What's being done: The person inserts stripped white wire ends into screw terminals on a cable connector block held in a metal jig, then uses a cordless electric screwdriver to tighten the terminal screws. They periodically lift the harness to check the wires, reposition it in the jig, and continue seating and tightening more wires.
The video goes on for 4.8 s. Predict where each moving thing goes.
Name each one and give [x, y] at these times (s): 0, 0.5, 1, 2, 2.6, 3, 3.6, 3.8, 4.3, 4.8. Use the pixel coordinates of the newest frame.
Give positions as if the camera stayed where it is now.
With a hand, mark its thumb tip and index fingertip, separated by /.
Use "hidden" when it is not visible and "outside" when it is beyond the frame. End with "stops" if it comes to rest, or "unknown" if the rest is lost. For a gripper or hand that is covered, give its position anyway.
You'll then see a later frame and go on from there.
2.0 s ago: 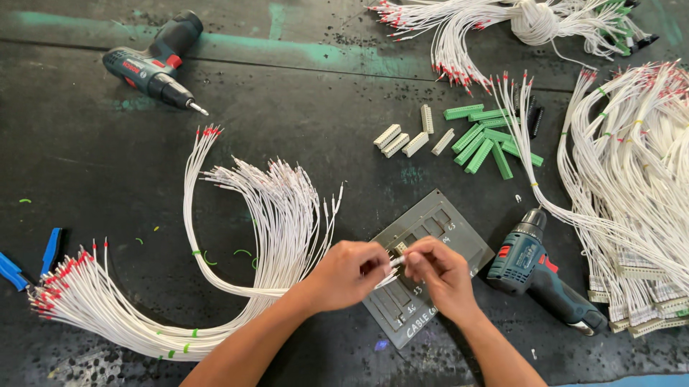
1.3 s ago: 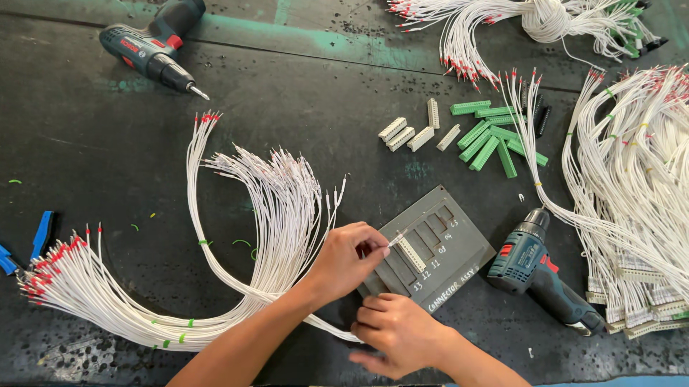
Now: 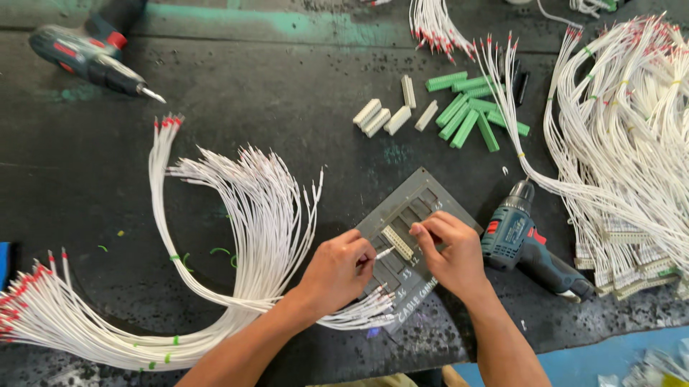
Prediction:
teal cordless screwdriver: [521, 243] [521, 243] [521, 243] [521, 243] [521, 243] [521, 243] [521, 237] [519, 235] [559, 300] [515, 285]
small bundle of white wires with red tips: [179, 264] [178, 258] [180, 258] [178, 263] [182, 264] [187, 263] [188, 262] [190, 261] stops
left hand: [368, 265]/[367, 263] [370, 253]/[368, 251] [372, 253]/[370, 251] [376, 259]/[365, 259] [382, 266]/[373, 267] [387, 267]/[377, 269] [388, 265]/[377, 269] [389, 264]/[381, 269] [391, 269]/[389, 268] [392, 269]/[390, 268]
right hand: [414, 228]/[417, 231] [397, 235]/[401, 239] [395, 237]/[399, 241] [410, 231]/[406, 234] [435, 222]/[436, 220] [517, 257]/[525, 248] [533, 274]/[552, 232] [530, 267]/[551, 225] [526, 309]/[526, 302] [499, 312]/[498, 298]

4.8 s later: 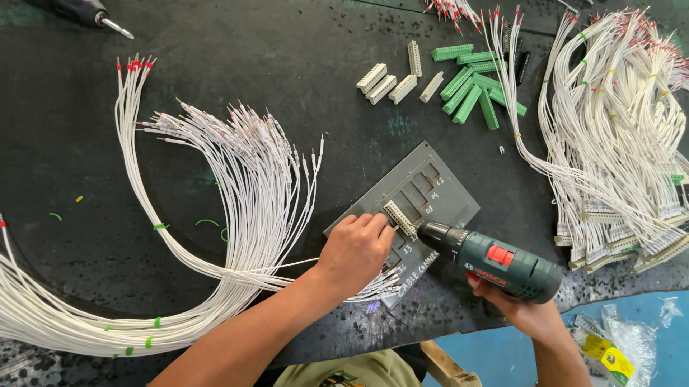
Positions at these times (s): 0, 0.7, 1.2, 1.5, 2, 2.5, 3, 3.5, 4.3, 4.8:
teal cordless screwdriver: [498, 261] [487, 250] [470, 245] [466, 237] [482, 246] [483, 252] stops
left hand: [381, 245]/[380, 244] [379, 248]/[379, 244] [374, 252]/[375, 250] [374, 247]/[374, 244] [367, 280]/[357, 273] [369, 281]/[361, 277] [382, 254]/[370, 253] [386, 248]/[372, 251] [375, 250]/[368, 249] [382, 249]/[370, 249]
right hand: [478, 286]/[478, 274] [485, 287]/[473, 265] [500, 277]/[483, 242] [490, 266]/[484, 243] [465, 269]/[465, 253] [463, 270]/[468, 248] [464, 271]/[467, 247] [463, 273]/[466, 254] stops

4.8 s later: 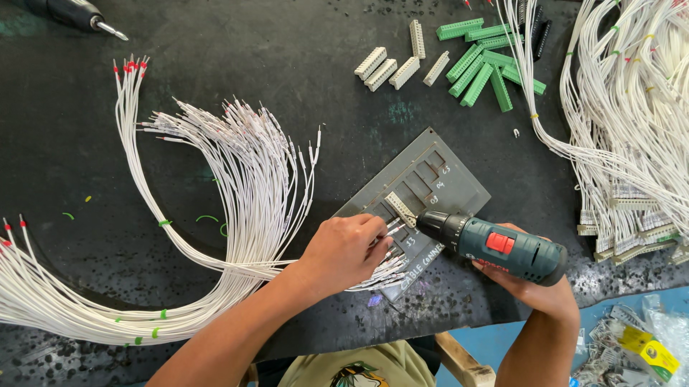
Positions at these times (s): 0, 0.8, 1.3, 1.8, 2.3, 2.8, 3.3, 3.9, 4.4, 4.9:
teal cordless screwdriver: [500, 247] [499, 248] [504, 249] [506, 250] [508, 251] [512, 252] [506, 258] [512, 240] [516, 239] [501, 226]
small bundle of white wires with red tips: [168, 230] [168, 231] [169, 231] [169, 229] [169, 230] [172, 228] [180, 225] [185, 225] [187, 228] [183, 231]
left hand: [389, 241]/[378, 241] [379, 235]/[371, 231] [375, 236]/[368, 233] [375, 231]/[368, 233] [375, 232]/[365, 237] [378, 231]/[369, 236] [380, 234]/[379, 230] [385, 229]/[386, 222] [388, 233]/[389, 223] [387, 235]/[388, 224]
right hand: [477, 267]/[482, 249] [478, 267]/[482, 247] [480, 268]/[485, 250] [483, 268]/[487, 252] [485, 268]/[489, 251] [488, 270]/[491, 250] [482, 274]/[495, 257] [492, 268]/[491, 249] [498, 267]/[501, 249] [506, 261]/[497, 231]

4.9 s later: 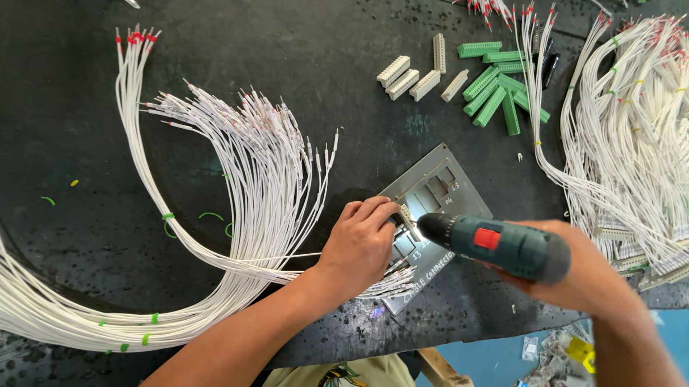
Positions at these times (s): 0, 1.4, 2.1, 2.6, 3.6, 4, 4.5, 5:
teal cordless screwdriver: [496, 244] [486, 252] [479, 254] [479, 255] [490, 253] stops
left hand: [387, 244]/[389, 232] [387, 231]/[386, 225] [382, 231]/[382, 222] [387, 246]/[385, 240] [376, 266]/[373, 264] [376, 240]/[371, 238] stops
right hand: [498, 277]/[492, 248] [469, 271]/[470, 255] [460, 270]/[468, 254] [460, 272]/[467, 254] [469, 269]/[475, 252] stops

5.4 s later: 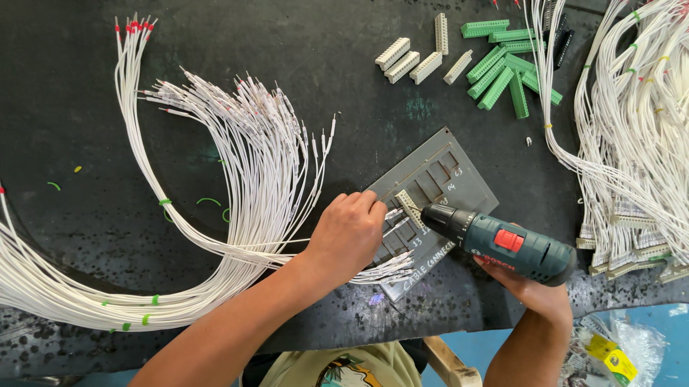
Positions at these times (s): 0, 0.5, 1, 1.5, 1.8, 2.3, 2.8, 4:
teal cordless screwdriver: [506, 245] [504, 246] [501, 248] [509, 241] [507, 235] [483, 214] [492, 220] [491, 236]
left hand: [373, 228]/[375, 224] [375, 226]/[373, 225] [381, 226]/[382, 222] [389, 221]/[395, 208] [390, 222]/[396, 209] [384, 231]/[391, 216] [391, 242]/[390, 236] [402, 251]/[387, 247]
right hand: [482, 262]/[489, 242] [480, 261]/[487, 243] [480, 267]/[484, 251] [488, 267]/[492, 246] [489, 262]/[489, 239] [500, 244]/[486, 207] [490, 256]/[482, 237] [469, 254]/[476, 242]

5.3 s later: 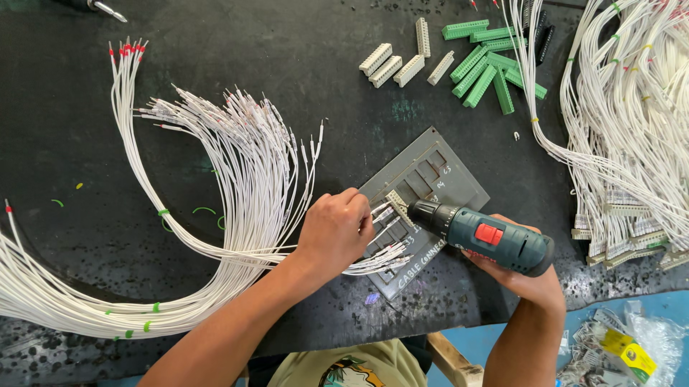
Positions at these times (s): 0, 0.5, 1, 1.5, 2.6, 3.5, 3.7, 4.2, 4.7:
teal cordless screwdriver: [487, 236] [488, 237] [487, 238] [489, 235] [474, 214] [476, 215] [477, 220] stops
left hand: [365, 219]/[360, 221] [363, 216]/[356, 219] [368, 216]/[361, 219] [368, 215]/[369, 212] [381, 227]/[393, 209] [376, 229]/[384, 212] [390, 260]/[381, 251] [386, 247]/[385, 238] [398, 250]/[392, 249]
right hand: [466, 253]/[472, 237] [468, 254]/[472, 237] [467, 254]/[470, 239] [468, 259]/[470, 241] [468, 244]/[467, 214] [467, 248]/[463, 228] stops

